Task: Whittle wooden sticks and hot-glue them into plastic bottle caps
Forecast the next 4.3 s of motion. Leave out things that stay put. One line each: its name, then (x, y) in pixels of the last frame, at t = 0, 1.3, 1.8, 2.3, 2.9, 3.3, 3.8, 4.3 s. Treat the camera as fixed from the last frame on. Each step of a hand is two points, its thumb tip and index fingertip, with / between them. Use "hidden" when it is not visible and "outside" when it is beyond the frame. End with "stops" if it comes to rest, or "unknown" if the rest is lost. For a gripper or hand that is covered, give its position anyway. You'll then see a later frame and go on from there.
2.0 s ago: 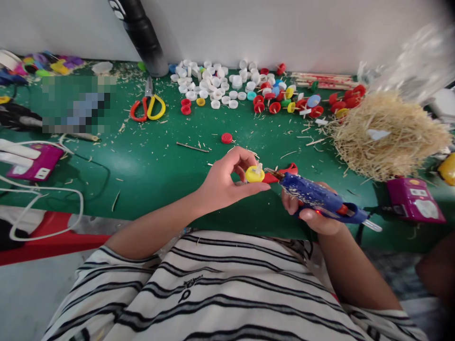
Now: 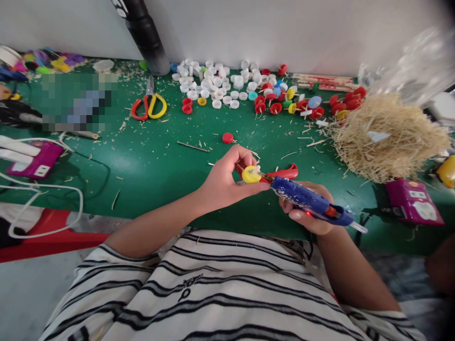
blue hot glue gun: (310, 201) (318, 200) (322, 199) (327, 194) (331, 191) (327, 193) (325, 195) (329, 199)
left hand: (273, 195)/(247, 169) (271, 191)/(247, 169) (272, 191)/(251, 170) (270, 191)/(254, 170) (270, 195)/(258, 169) (271, 195)/(255, 170) (270, 196)/(255, 169) (267, 199)/(262, 175)
right hand: (284, 215)/(290, 216) (297, 218)/(285, 208) (301, 218)/(284, 203) (308, 212)/(293, 197) (297, 205)/(298, 196) (297, 208)/(297, 201) (299, 210)/(293, 203) (304, 215)/(296, 205)

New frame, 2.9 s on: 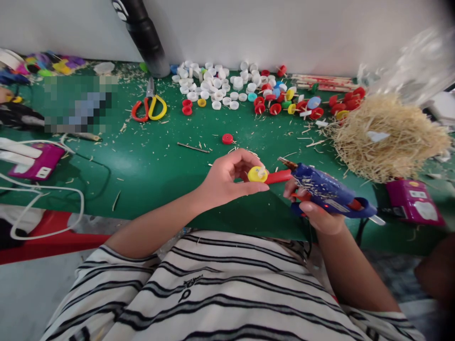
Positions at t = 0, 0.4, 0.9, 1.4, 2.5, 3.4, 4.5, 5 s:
yellow bottle cap with wooden stick: (258, 174) (256, 175) (256, 175) (258, 180) (249, 174) (249, 177) (254, 177) (254, 177)
blue hot glue gun: (330, 191) (326, 194) (324, 195) (329, 199) (321, 200) (314, 202) stops
left hand: (270, 195)/(258, 170) (270, 195)/(255, 170) (270, 196)/(255, 170) (266, 199)/(262, 175) (268, 190)/(246, 168) (266, 181)/(249, 171) (271, 191)/(251, 170) (271, 193)/(252, 171)
right hand: (297, 205)/(297, 196) (297, 209)/(297, 202) (299, 211)/(293, 203) (304, 215)/(296, 206) (292, 214)/(290, 206) (286, 211)/(290, 212) stops

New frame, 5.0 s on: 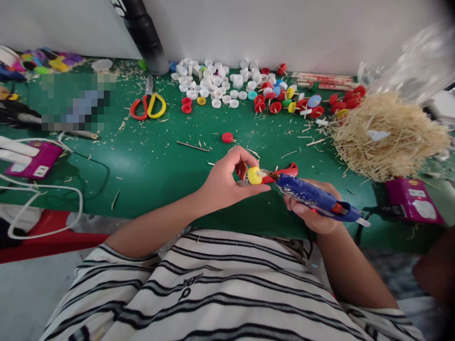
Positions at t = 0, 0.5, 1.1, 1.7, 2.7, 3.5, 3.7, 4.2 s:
left hand: (271, 191)/(253, 169) (270, 191)/(252, 169) (269, 190)/(251, 169) (272, 193)/(254, 171) (267, 184)/(251, 167) (266, 180)/(253, 170) (268, 181)/(253, 171) (270, 185)/(254, 171)

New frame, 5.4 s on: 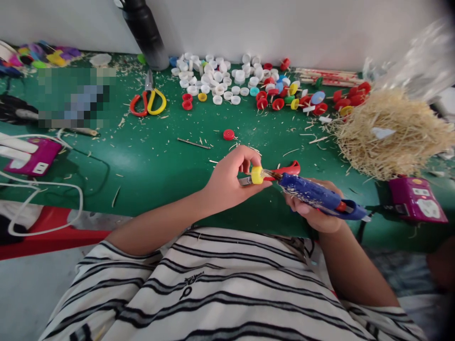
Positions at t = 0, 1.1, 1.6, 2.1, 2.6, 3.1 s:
blue hot glue gun: (320, 197) (321, 195) (322, 197) (323, 195) (328, 195) (333, 195)
left hand: (274, 185)/(258, 169) (274, 186)/(256, 167) (273, 187)/(255, 167) (276, 192)/(260, 170) stops

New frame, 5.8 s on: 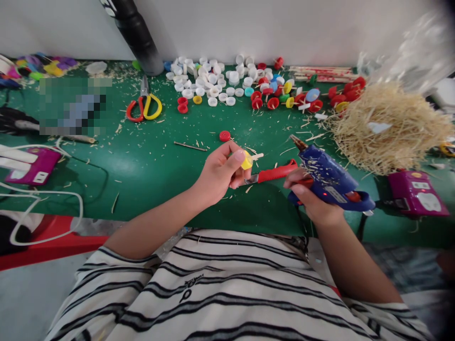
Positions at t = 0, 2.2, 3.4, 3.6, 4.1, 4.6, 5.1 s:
yellow bottle cap with wooden stick: (247, 160) (258, 174) (249, 162) (249, 162) (246, 158) (199, 116) (203, 117)
blue hot glue gun: (331, 178) (325, 175) (333, 172) (334, 171) (325, 165) (324, 158) (313, 156)
left hand: (248, 148)/(239, 162) (271, 182)/(253, 175) (255, 149)/(242, 163) (253, 147)/(241, 163) (247, 142)/(237, 159) (184, 86)/(197, 121) (194, 99)/(199, 123)
right hand: (292, 186)/(290, 183) (289, 180)/(288, 182) (298, 176)/(293, 179) (297, 176)/(293, 180) (288, 169)/(291, 173) (291, 164)/(293, 170) (290, 162)/(291, 169)

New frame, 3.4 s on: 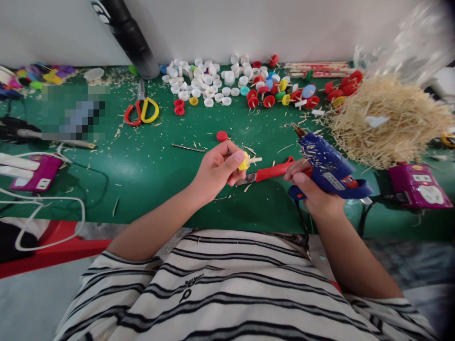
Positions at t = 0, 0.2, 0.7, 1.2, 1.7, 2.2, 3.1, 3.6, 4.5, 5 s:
yellow bottle cap with wooden stick: (245, 161) (244, 161) (241, 157) (194, 117) (198, 118) (206, 120) (183, 108) (150, 131) (192, 125) (247, 118)
blue hot glue gun: (329, 168) (330, 167) (321, 161) (319, 155) (309, 154) (313, 158) (389, 168) (360, 192) (374, 185) (374, 185)
left hand: (249, 148)/(239, 163) (247, 146)/(237, 162) (240, 142)/(233, 159) (177, 89)/(193, 123) (188, 101)/(194, 125) (198, 105)/(204, 128) (176, 97)/(180, 115) (158, 132)/(146, 136) (203, 130)/(188, 122) (255, 127)/(247, 114)
right hand: (295, 173)/(290, 177) (294, 173)/(291, 177) (285, 167)/(288, 171) (288, 161)/(290, 167) (287, 160)/(288, 166) (290, 159)/(289, 162) (359, 173)/(373, 175) (360, 204)/(366, 193) (379, 149)/(378, 130) (275, 134)/(272, 118)

